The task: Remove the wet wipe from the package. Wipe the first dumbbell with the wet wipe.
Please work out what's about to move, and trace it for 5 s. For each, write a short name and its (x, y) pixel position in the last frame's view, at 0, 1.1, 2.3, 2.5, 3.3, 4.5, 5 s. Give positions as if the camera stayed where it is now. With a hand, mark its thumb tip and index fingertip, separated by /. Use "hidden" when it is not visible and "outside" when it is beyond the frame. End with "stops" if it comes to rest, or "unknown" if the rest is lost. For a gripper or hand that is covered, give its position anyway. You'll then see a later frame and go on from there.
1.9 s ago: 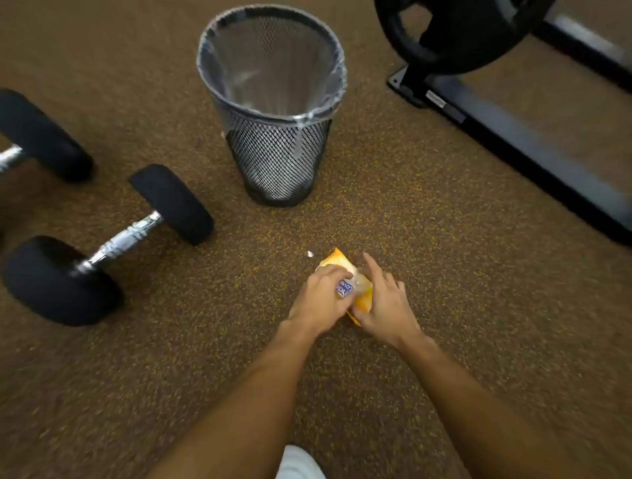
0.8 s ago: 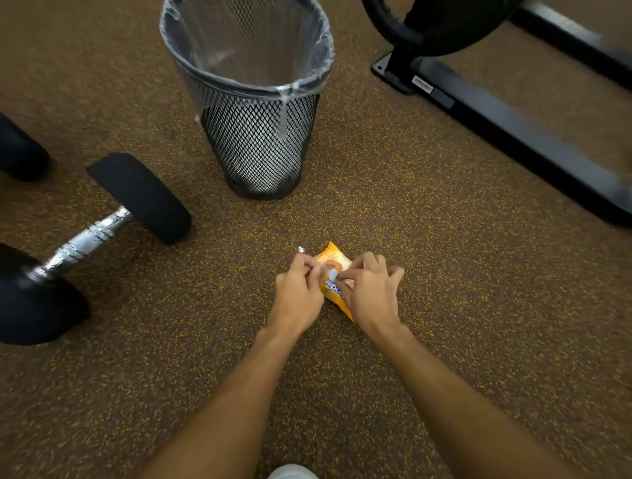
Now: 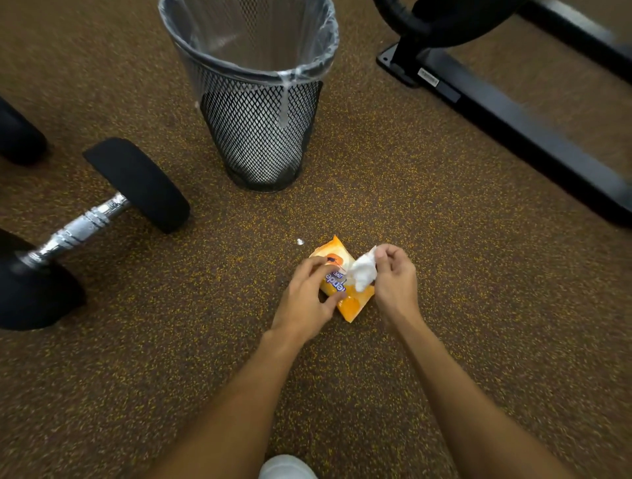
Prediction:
orange wet wipe package: (342, 279) (345, 267) stops
white wet wipe: (363, 270) (178, 227) (30, 251) (28, 260) (30, 258) (42, 250) (46, 248)
left hand: (345, 294)/(337, 266) (156, 214)/(163, 209) outside outside outside outside outside
right hand: (379, 251)/(371, 251) (190, 217)/(182, 207) (22, 251)/(23, 249) (17, 245)/(16, 244) (36, 249)/(23, 244) (41, 254)/(25, 244) (42, 255)/(27, 245)

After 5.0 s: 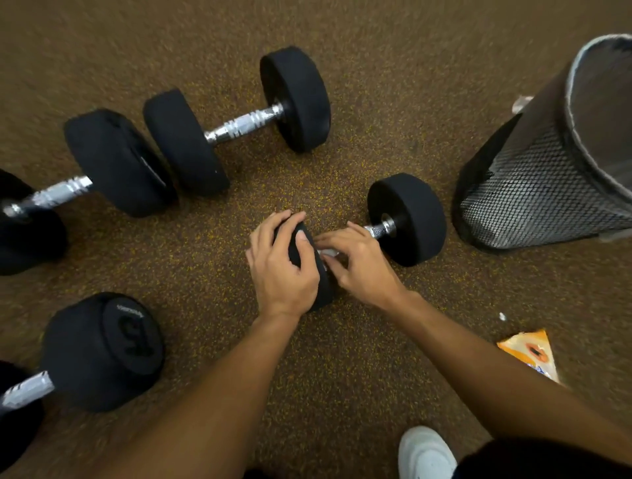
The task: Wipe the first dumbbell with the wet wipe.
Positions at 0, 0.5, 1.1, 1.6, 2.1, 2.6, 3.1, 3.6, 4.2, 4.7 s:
right hand: (325, 257)/(317, 244) (324, 258)/(316, 244) (329, 258)/(323, 248) (326, 252)/(320, 245) (325, 259)/(319, 248) (337, 257)/(329, 245) (341, 249)/(335, 238) (336, 254)/(329, 240) (330, 258)/(324, 245) (337, 249)/(332, 239)

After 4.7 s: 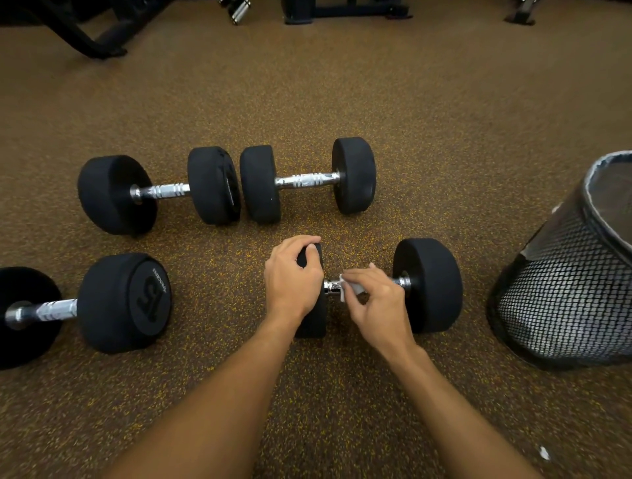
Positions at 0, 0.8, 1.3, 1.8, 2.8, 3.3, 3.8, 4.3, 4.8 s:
white wet wipe: (346, 287) (328, 284) (334, 285) (342, 282) (340, 288) (330, 288) (333, 290) (340, 289) (330, 288)
right hand: (346, 283)/(344, 273) (329, 275)/(326, 278) (334, 275)/(331, 276) (338, 272)/(339, 285) (335, 278)/(332, 276) (329, 274)/(326, 278) (332, 299)/(330, 280) (343, 292)/(343, 282) (334, 291)/(335, 278)

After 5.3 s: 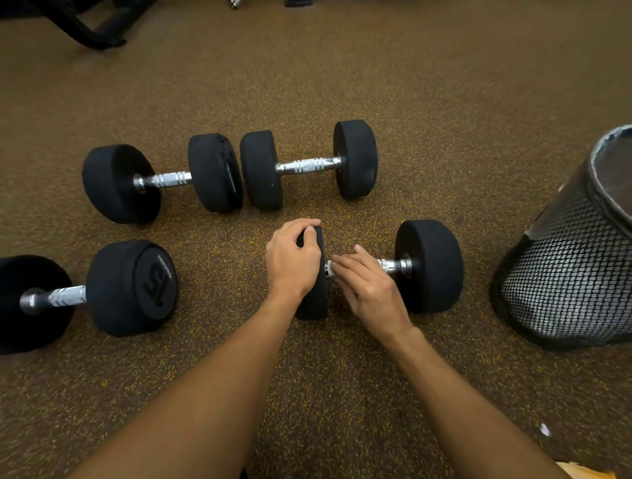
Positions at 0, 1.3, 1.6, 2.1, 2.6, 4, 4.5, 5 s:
white wet wipe: (333, 270) (330, 272) (331, 272) (349, 271) (332, 272) (344, 266) (331, 274) (330, 271)
right hand: (338, 276)/(337, 261) (334, 273)/(330, 263) (333, 269)/(329, 262) (350, 267)/(347, 255) (334, 271)/(331, 260) (341, 257)/(334, 256) (332, 271)/(326, 260) (336, 280)/(333, 266)

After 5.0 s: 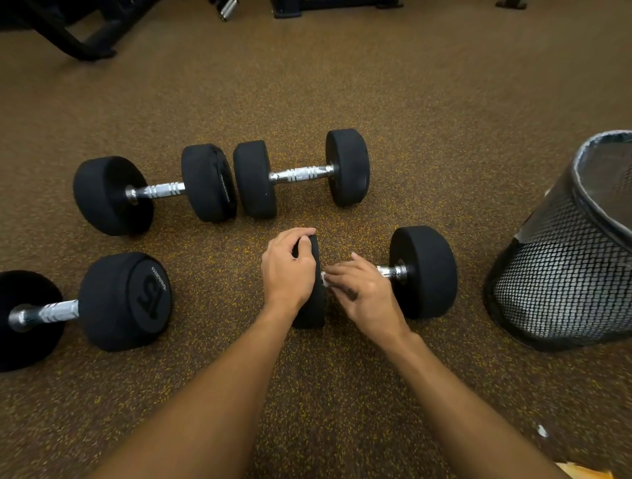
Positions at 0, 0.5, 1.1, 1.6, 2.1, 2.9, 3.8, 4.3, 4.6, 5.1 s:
white wet wipe: (326, 278) (343, 279) (348, 277) (349, 275) (345, 273) (353, 271) (336, 283) (353, 272) (357, 274) (338, 283)
right hand: (332, 287)/(328, 274) (347, 286)/(345, 274) (355, 273)/(347, 261) (352, 269)/(344, 261) (343, 264)/(337, 262) (354, 262)/(348, 262) (333, 276)/(329, 266) (355, 268)/(350, 259) (359, 270)/(354, 261) (342, 283)/(338, 268)

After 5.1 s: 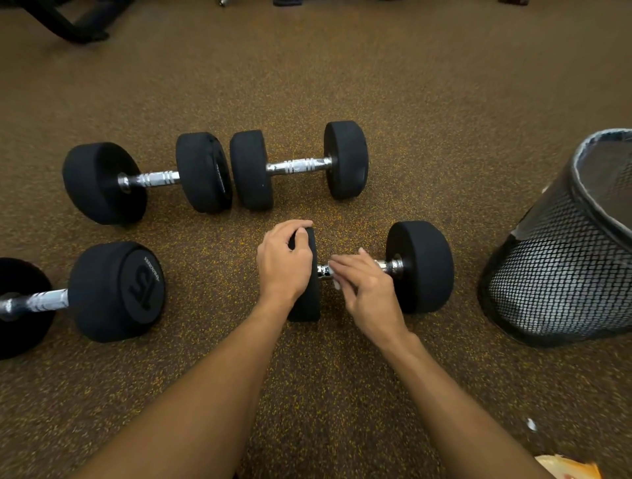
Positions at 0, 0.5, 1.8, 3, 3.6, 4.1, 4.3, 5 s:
white wet wipe: (335, 277) (349, 272) (328, 270) (342, 268) (342, 270) (332, 271) (346, 270) (347, 270)
right hand: (338, 277)/(334, 261) (355, 273)/(352, 256) (330, 261)/(327, 257) (346, 273)/(343, 255) (347, 278)/(345, 257) (338, 279)/(334, 257) (351, 277)/(350, 256) (349, 276)/(350, 255)

